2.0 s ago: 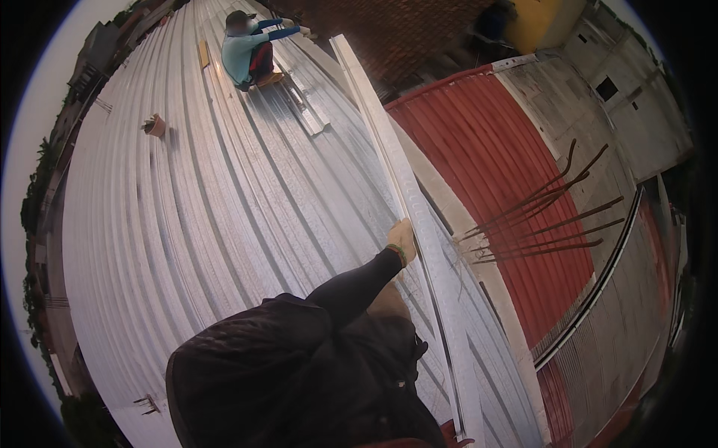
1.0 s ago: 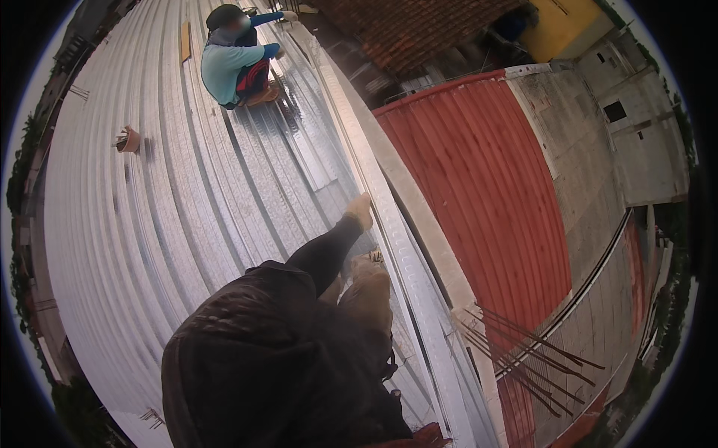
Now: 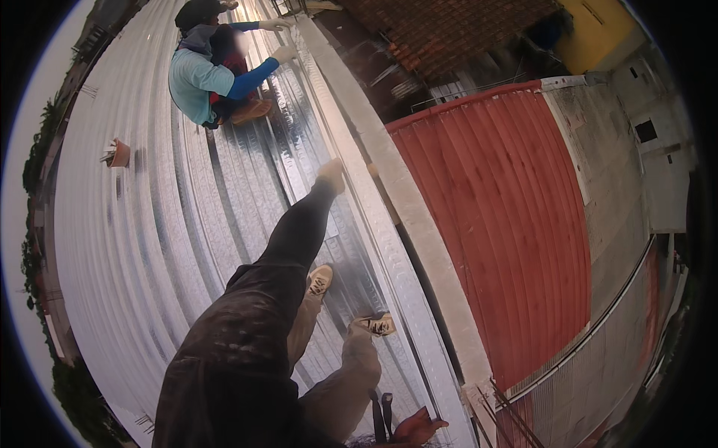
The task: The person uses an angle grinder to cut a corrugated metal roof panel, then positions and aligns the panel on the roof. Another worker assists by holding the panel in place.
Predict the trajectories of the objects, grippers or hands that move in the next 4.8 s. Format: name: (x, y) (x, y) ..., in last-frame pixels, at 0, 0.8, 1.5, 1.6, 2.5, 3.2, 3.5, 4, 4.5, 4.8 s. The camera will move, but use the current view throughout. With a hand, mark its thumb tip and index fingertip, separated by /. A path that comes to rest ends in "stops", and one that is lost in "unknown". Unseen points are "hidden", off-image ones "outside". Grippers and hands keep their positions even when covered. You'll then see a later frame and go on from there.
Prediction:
long narrow silver metal roof panel strip: (361, 204) (374, 183) (409, 231) (404, 228) (396, 223) (397, 224) (393, 216) (384, 201) (396, 201) (387, 203)
left hand: (336, 178)/(339, 170) (353, 160)/(354, 154) (362, 154)/(361, 146) (359, 151)/(351, 143) (367, 163)/(352, 155) (371, 170)/(358, 159) (366, 167)/(358, 157) (370, 171)/(359, 164) (384, 182)/(372, 172) (376, 177)/(366, 171)
right hand: (447, 424)/(445, 407) (444, 346)/(439, 336) (442, 310)/(441, 306) (439, 309)/(436, 302) (428, 303)/(424, 302) (432, 313)/(426, 311) (439, 314)/(434, 310) (437, 318)/(431, 312) (438, 315)/(434, 313) (442, 318)/(438, 312)

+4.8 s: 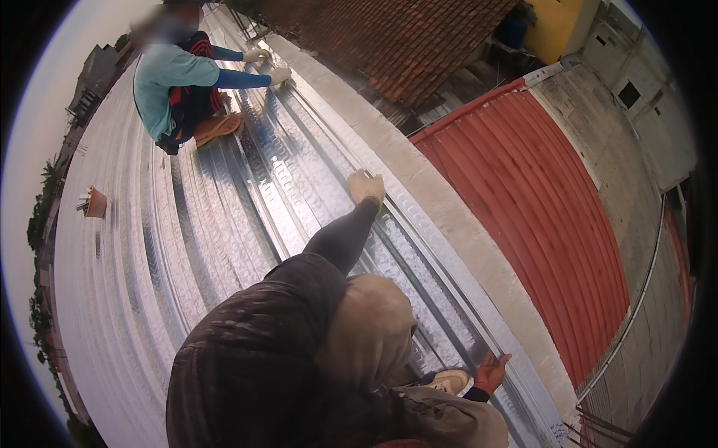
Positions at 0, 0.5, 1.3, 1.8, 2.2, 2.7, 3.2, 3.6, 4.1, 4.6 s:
long narrow silver metal roof panel strip: (404, 211) (407, 215) (440, 255) (443, 259) (451, 273) (459, 281) (454, 279) (454, 275) (432, 249) (407, 227)
left hand: (381, 177)/(365, 173) (383, 175)/(361, 163) (421, 217)/(414, 213) (418, 216)/(427, 201) (445, 298)/(468, 291) (450, 307)/(469, 304) (449, 304)/(464, 302) (445, 298)/(462, 296) (452, 305)/(467, 303) (453, 312)/(471, 311)
right hand: (511, 355)/(502, 349) (503, 354)/(494, 352) (498, 348)/(492, 347) (490, 340)/(480, 340) (492, 336)/(472, 342) (517, 340)/(529, 343) (509, 334)/(520, 336) (505, 331)/(518, 332) (509, 337)/(521, 338) (513, 340)/(524, 341)

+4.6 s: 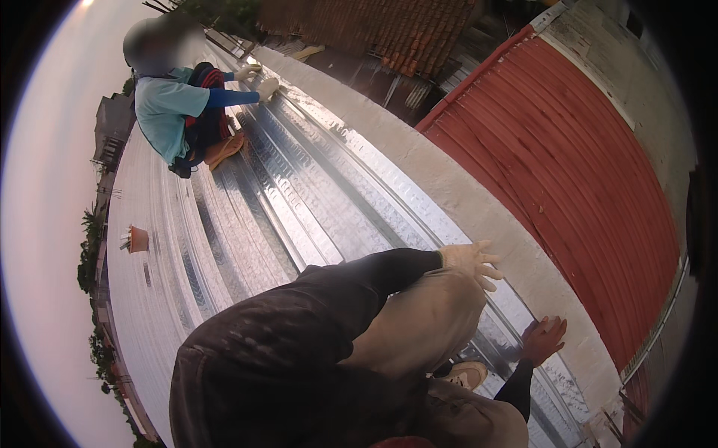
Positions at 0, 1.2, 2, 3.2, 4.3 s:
long narrow silver metal roof panel strip: (415, 207) (403, 196) (409, 195) (441, 437) hidden
left hand: (472, 295)/(493, 290) (448, 282)/(471, 267) (452, 261)/(461, 256) (362, 323)/(384, 330) unknown
right hand: (547, 318)/(559, 318) (511, 345)/(520, 332) (518, 349)/(523, 338) outside unknown

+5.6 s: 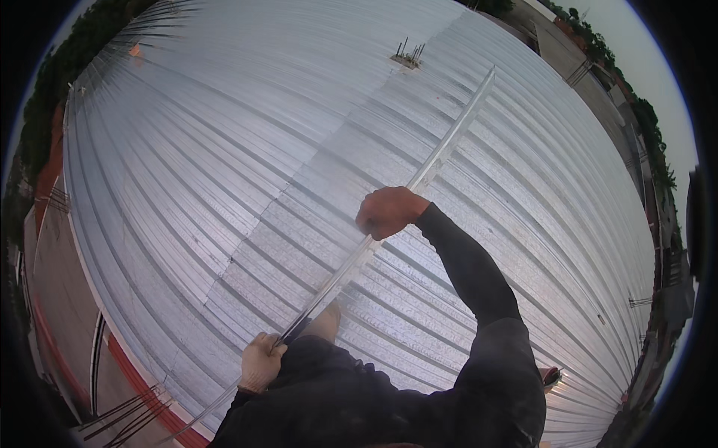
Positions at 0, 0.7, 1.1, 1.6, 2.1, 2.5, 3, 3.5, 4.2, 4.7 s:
long narrow silver metal roof panel strip: (339, 282) (410, 186) (459, 143) (473, 102) (471, 75) (477, 66) (467, 61) (464, 68) (463, 89) (464, 70)
left hand: (283, 347)/(278, 344) (358, 226)/(353, 224) (423, 148)/(418, 146) (443, 86)/(442, 86) (455, 63)/(455, 64) (467, 57)/(466, 58) (458, 56)/(457, 57) (456, 63)/(456, 63) (478, 92)/(472, 94) (473, 82)/(468, 89)
right hand: (380, 231)/(374, 232) (448, 149)/(440, 149) (496, 130)/(494, 127) (509, 114)/(508, 113) (506, 94)/(507, 95) (511, 84)/(512, 84) (500, 76)/(500, 76) (495, 83)/(495, 82) (487, 102)/(485, 102) (483, 84)/(481, 86)

